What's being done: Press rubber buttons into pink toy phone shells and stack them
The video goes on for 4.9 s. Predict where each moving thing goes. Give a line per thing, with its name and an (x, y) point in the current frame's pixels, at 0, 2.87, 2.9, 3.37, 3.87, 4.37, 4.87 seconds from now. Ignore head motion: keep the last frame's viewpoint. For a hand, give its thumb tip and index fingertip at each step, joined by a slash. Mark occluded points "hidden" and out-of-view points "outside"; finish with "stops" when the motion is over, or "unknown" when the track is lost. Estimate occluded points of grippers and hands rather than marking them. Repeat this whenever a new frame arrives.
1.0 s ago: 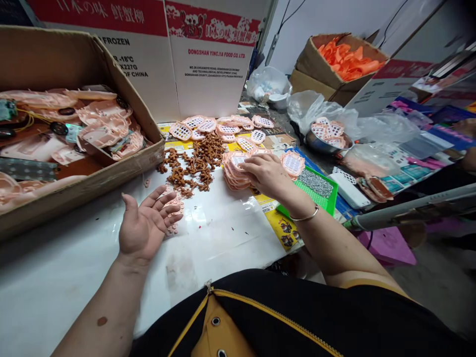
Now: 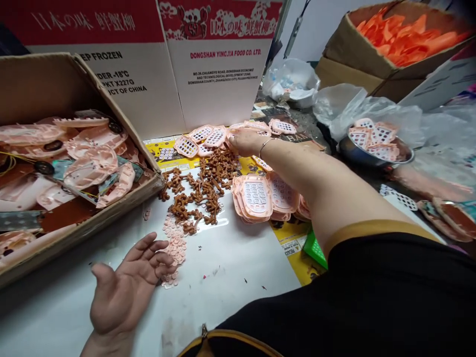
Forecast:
pink toy phone shell: hidden (103, 258) (105, 258) (148, 262) (160, 259) (181, 275) (175, 264)
white rubber keypad: hidden (189, 158) (184, 176) (196, 241) (196, 240) (181, 263) (181, 264)
left hand: (99, 268)/(153, 239) (113, 271)/(114, 230) (114, 271)/(116, 230) (147, 291)/(148, 229) (162, 283)/(157, 228) (170, 301)/(190, 245) (175, 288)/(183, 253)
right hand: (237, 149)/(232, 142) (174, 103)/(195, 117) (180, 135)/(200, 150) (207, 248)/(202, 232) (206, 243)/(202, 233) (201, 257)/(191, 264) (191, 273)/(183, 256)

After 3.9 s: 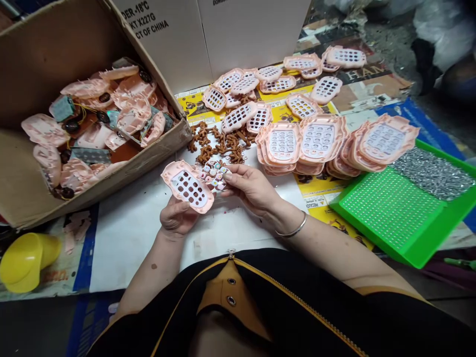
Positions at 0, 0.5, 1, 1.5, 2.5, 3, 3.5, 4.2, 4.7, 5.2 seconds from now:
pink toy phone shell: (188, 187) (207, 201) (203, 192) (201, 195) (197, 193) (197, 190) (193, 190) (171, 183) (160, 184) (177, 183)
white rubber keypad: (216, 176) (206, 190) (207, 192) (199, 192) (195, 192) (196, 189) (192, 189) (171, 182) (160, 183) (177, 182)
left hand: (190, 201)/(185, 167) (195, 213)/(212, 184) (200, 207)/(206, 188) (192, 209)/(200, 179) (192, 207)/(198, 179) (196, 206)/(201, 180) (191, 207)/(198, 177) (165, 202)/(173, 170) (150, 202)/(160, 170) (169, 200)/(176, 172)
right hand: (224, 176)/(222, 173) (220, 190)/(211, 193) (211, 199)/(206, 189) (215, 207)/(198, 203) (202, 244)/(191, 201) (198, 240)/(192, 195) (198, 239)/(190, 198) (213, 200)/(205, 175) (206, 197)/(207, 197) (212, 183)/(217, 183)

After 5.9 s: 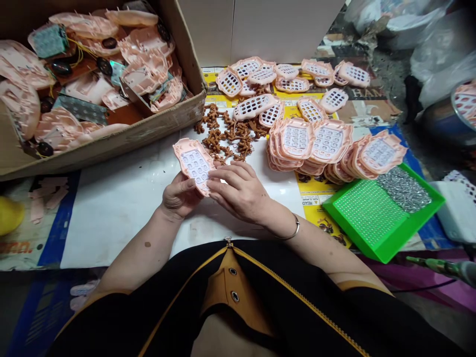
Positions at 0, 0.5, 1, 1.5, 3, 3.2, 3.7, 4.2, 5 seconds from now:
pink toy phone shell: (196, 166) (202, 171) (296, 127) (293, 137) stops
white rubber keypad: (196, 165) (202, 170) (297, 128) (294, 136) stops
pink toy phone shell: (254, 107) (254, 107) (254, 107) (254, 107) (206, 172) (210, 171) (213, 171) (215, 175) (217, 177)
pink toy phone shell: (271, 113) (271, 113) (271, 113) (271, 113) (271, 113) (271, 113) (249, 109) (252, 179) (252, 179)
left hand: (197, 178)/(201, 154) (200, 181)/(211, 156) (209, 188)/(228, 163) (206, 177)/(222, 160) (203, 167)/(202, 170) (204, 165)/(205, 173) (209, 168)/(210, 175) (210, 168)/(208, 172) (209, 169)/(205, 163)
right hand: (213, 196)/(205, 185) (227, 198)/(218, 193) (314, 169)/(301, 157) (357, 107)/(356, 97) (262, 109)/(263, 91) (256, 110)/(252, 94) (240, 98)/(231, 89) (255, 98)/(251, 96) (247, 115)/(239, 106)

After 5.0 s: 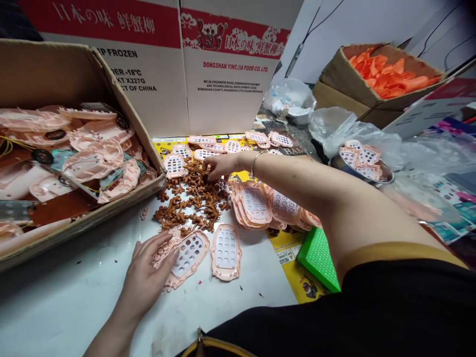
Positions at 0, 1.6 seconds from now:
left hand: (176, 249)/(172, 238) (167, 244)/(164, 233)

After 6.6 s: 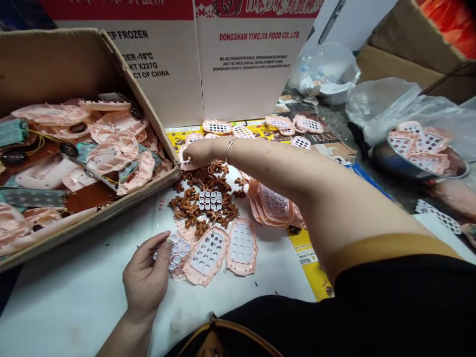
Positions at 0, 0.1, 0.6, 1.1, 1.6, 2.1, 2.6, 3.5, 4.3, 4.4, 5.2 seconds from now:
pink toy phone shell: (207, 254) (207, 254) (207, 254) (207, 254) (207, 254) (207, 254) (207, 254) (219, 320) (213, 286) (209, 284) (204, 287)
white rubber keypad: (177, 251) (177, 250) (174, 250) (207, 270) (203, 269) (225, 269) (237, 336) (238, 287) (243, 254) (242, 256) (243, 265)
left hand: (169, 241)/(166, 234) (169, 240)/(165, 234) (166, 237)/(162, 230) (207, 274)/(207, 257) (197, 277)/(194, 249) (203, 225)/(202, 204) (208, 259)/(200, 228) (229, 351)/(198, 315) (206, 287)/(213, 237) (200, 281)/(212, 237) (165, 275)/(209, 247)
right hand: (194, 169)/(187, 165) (204, 155)/(197, 157) (208, 160)/(200, 157) (201, 161)/(199, 153) (198, 293)/(197, 268) (245, 278)/(229, 258) (258, 342)/(229, 313) (255, 296)/(242, 277) (253, 265)/(245, 232) (252, 264)/(243, 231) (265, 276)/(244, 258)

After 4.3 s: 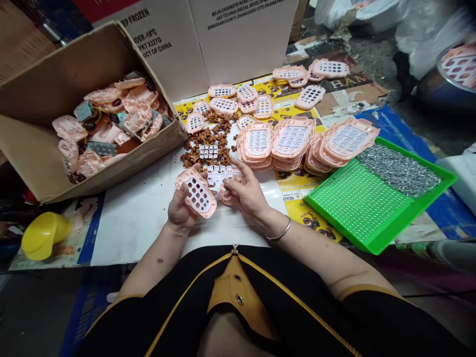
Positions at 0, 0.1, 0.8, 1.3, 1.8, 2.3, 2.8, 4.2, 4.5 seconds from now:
pink toy phone shell: (197, 193) (195, 193) (194, 197) (196, 204) (200, 211) (203, 204) (202, 203) (158, 209) (158, 213)
white rubber keypad: (219, 178) (219, 178) (214, 178) (215, 193) (213, 200) (204, 199) (202, 200) (157, 208) (157, 211)
left hand: (184, 181)/(200, 167) (182, 179)/(200, 168) (164, 177)/(199, 176) (182, 187)/(203, 181) (192, 192)/(206, 185) (182, 181)/(211, 184) (181, 176)/(207, 184) (118, 194)/(159, 189) (124, 202)/(160, 194)
right hand: (221, 179)/(226, 166) (221, 179)/(224, 165) (222, 178)/(221, 180) (215, 185)/(219, 180) (209, 212)/(212, 193) (206, 208)/(208, 191) (210, 209)/(200, 200) (216, 191)/(212, 190) (194, 192)/(198, 194)

